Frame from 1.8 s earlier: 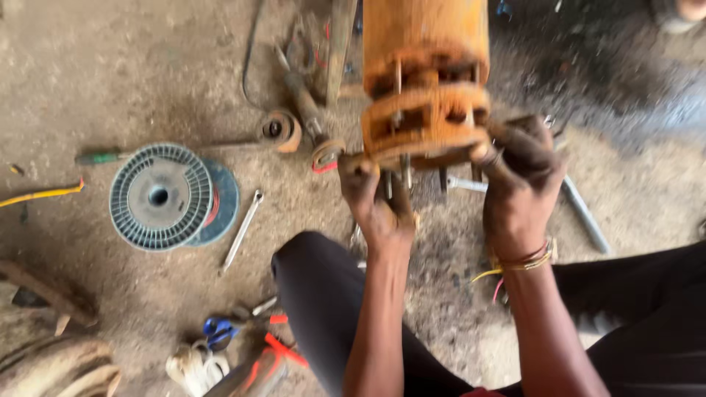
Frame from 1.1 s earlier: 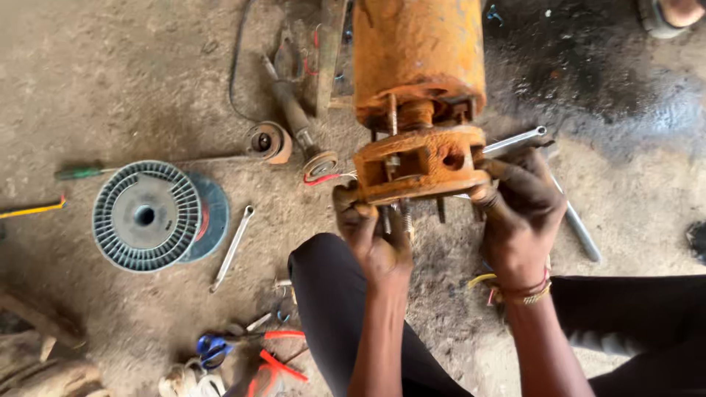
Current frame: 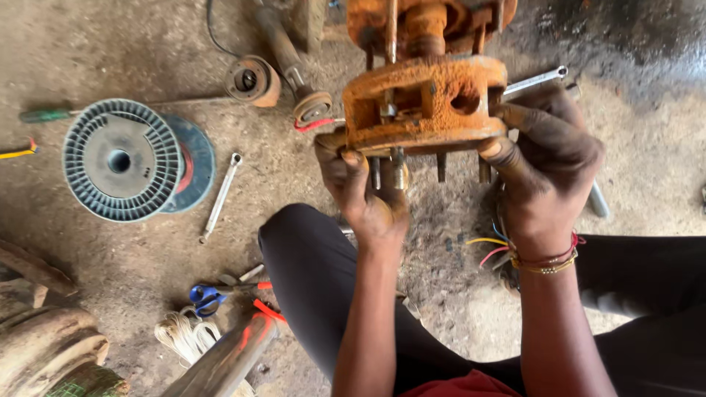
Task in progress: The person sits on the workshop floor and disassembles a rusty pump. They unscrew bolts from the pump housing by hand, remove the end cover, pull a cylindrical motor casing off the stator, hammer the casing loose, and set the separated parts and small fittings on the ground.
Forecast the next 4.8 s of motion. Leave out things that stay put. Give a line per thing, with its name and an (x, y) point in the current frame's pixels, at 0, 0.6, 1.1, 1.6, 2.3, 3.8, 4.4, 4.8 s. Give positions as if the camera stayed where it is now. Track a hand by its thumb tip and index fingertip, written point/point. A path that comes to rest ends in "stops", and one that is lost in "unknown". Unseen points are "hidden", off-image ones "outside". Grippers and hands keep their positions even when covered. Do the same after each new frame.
rusty round end cover with studs: (425, 105) (424, 108) (425, 121) (432, 111) (400, 136) (396, 165) (418, 198) (423, 204)
thick rust-stained power cable: hidden hidden (516, 170) (528, 147) (485, 146) (458, 85) (463, 107) (464, 114)
left hand: (351, 159)/(346, 142) (357, 159)/(344, 152) (364, 179)/(346, 169) (369, 176)/(352, 166) (338, 181)/(331, 182) (333, 185)/(333, 167) (362, 225)/(330, 192) (371, 235)/(330, 189)
right hand: (483, 144)/(498, 111) (482, 153)/(500, 113) (513, 151)/(518, 127) (535, 169)/(519, 163) (500, 169)/(490, 158) (459, 155)/(467, 124) (484, 187)/(477, 164) (483, 196)/(486, 164)

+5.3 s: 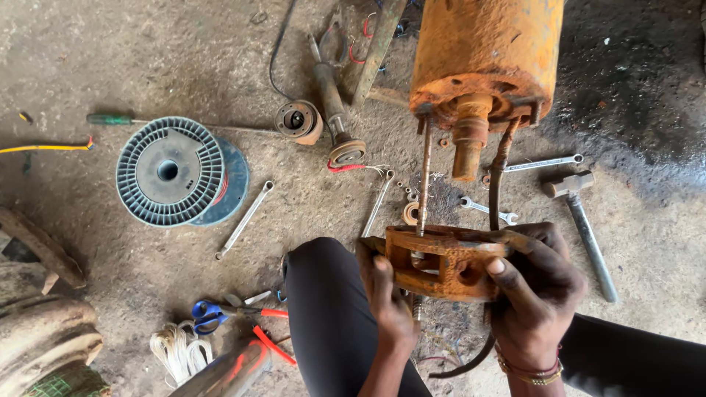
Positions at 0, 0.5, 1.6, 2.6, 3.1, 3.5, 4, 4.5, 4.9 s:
rusty round end cover with studs: (445, 262) (443, 260) (423, 280) (425, 301) (423, 320) (428, 296) (444, 296) (438, 294) (434, 291)
thick rust-stained power cable: (495, 187) (496, 187) (518, 196) (530, 213) (505, 221) (499, 209) (503, 204) (506, 200) (514, 191)
left hand: (398, 268)/(364, 244) (383, 244)/(418, 225) (370, 265)/(401, 239) (420, 311)/(399, 258) (434, 317)/(402, 278) (424, 270)/(414, 275) (427, 264)/(426, 283) (405, 225)/(403, 224) (421, 200)/(405, 193)
right hand: (490, 262)/(495, 245) (480, 252)/(482, 237) (471, 344)/(467, 335) (463, 300)/(451, 268) (453, 324)/(442, 307) (447, 291)/(445, 276) (452, 288)/(465, 276) (455, 279)/(481, 275) (444, 282)/(465, 287)

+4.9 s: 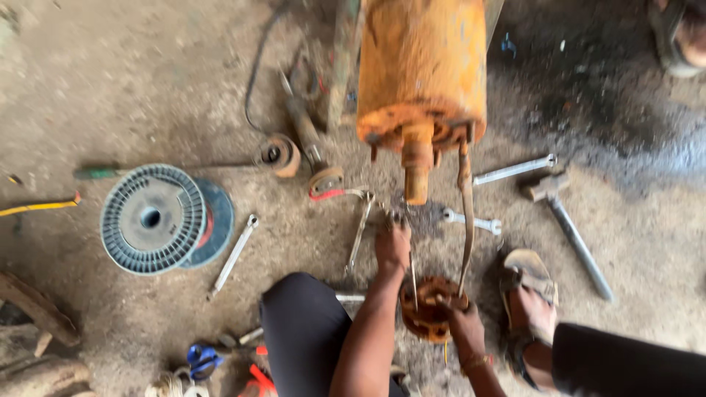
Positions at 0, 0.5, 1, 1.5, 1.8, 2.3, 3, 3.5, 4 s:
orange cylindrical pump motor body: (422, 64) (422, 64) (422, 64) (422, 64) (422, 64) (422, 64) (422, 64) (422, 64) (392, 128)
left hand: (405, 218)/(389, 213) (395, 252)/(385, 238) (392, 233)/(391, 230) (416, 191)/(415, 189) (423, 184)/(419, 193) (412, 195)/(446, 211) (429, 199)/(453, 217) (404, 202)/(391, 187) (412, 163)/(379, 140)
right hand: (438, 297)/(461, 300) (429, 292)/(442, 278) (432, 288)/(448, 269) (442, 280)/(453, 277) (445, 280)/(456, 276) (445, 278)/(458, 273) (446, 277)/(460, 268) (432, 276)/(446, 272) (430, 273)/(445, 270)

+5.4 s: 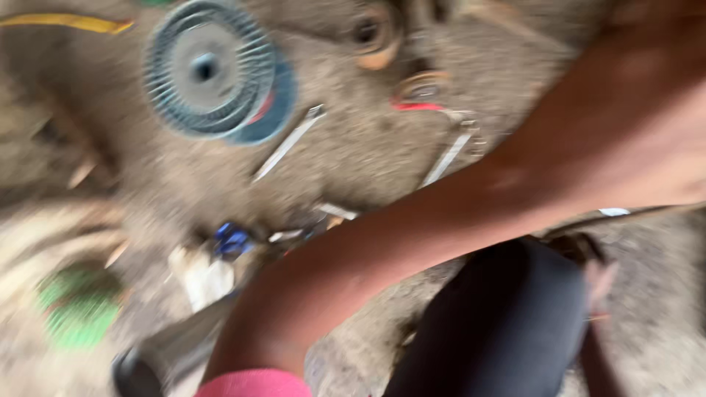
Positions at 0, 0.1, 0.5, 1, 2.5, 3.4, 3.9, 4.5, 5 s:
blue-handled scissors: (233, 240) (233, 240) (233, 240) (233, 240) (303, 202) (661, 204) (535, 229) (567, 235) (600, 234)
left hand: outside (705, 80)/outside unknown
right hand: (577, 234)/(576, 227) (589, 217)/(594, 209) (566, 177)/(576, 158) (550, 184)/(562, 158) (565, 254)/(585, 242) (664, 164)/(702, 152) (648, 123)/(667, 117) (696, 116)/(675, 128) outside

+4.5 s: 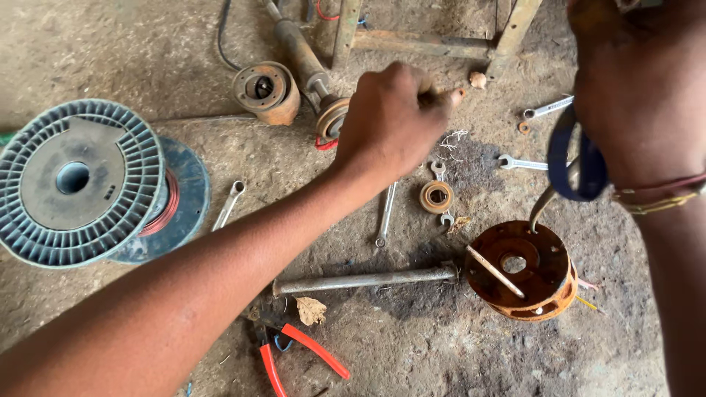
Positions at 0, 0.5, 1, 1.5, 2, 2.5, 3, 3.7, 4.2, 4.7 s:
blue-handled scissors: (578, 149) (608, 134) (615, 132) (690, 119) (674, 213) (600, 270) (641, 284) stops
left hand: (438, 101)/(428, 125) (448, 110)/(428, 134) (440, 143)/(410, 164) (458, 146)/(424, 158) outside outside outside outside outside/(473, 1) outside
right hand: (596, 17)/(585, 38) (600, 4)/(599, 14) outside outside (563, 178)/(572, 132) (558, 249)/(565, 231) (574, 158)/(577, 154) (656, 172)/(636, 171) outside/(696, 164) (638, 162)/(616, 162)

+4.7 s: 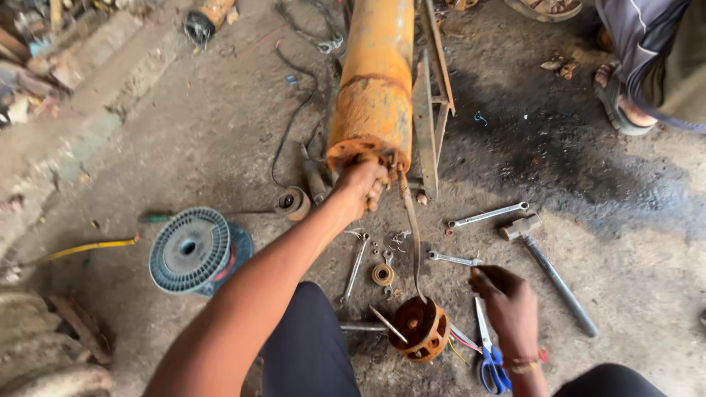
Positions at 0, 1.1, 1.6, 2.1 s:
orange cylindrical pump motor body: (375, 86) (385, 121) (386, 115) (384, 112)
left hand: (386, 174)/(381, 180) (407, 75)/(362, 46) (395, 83)/(355, 67) (372, 93)/(357, 86)
right hand: (478, 271)/(476, 269) (446, 295)/(456, 299) (437, 309)/(443, 316) (437, 310)/(442, 319)

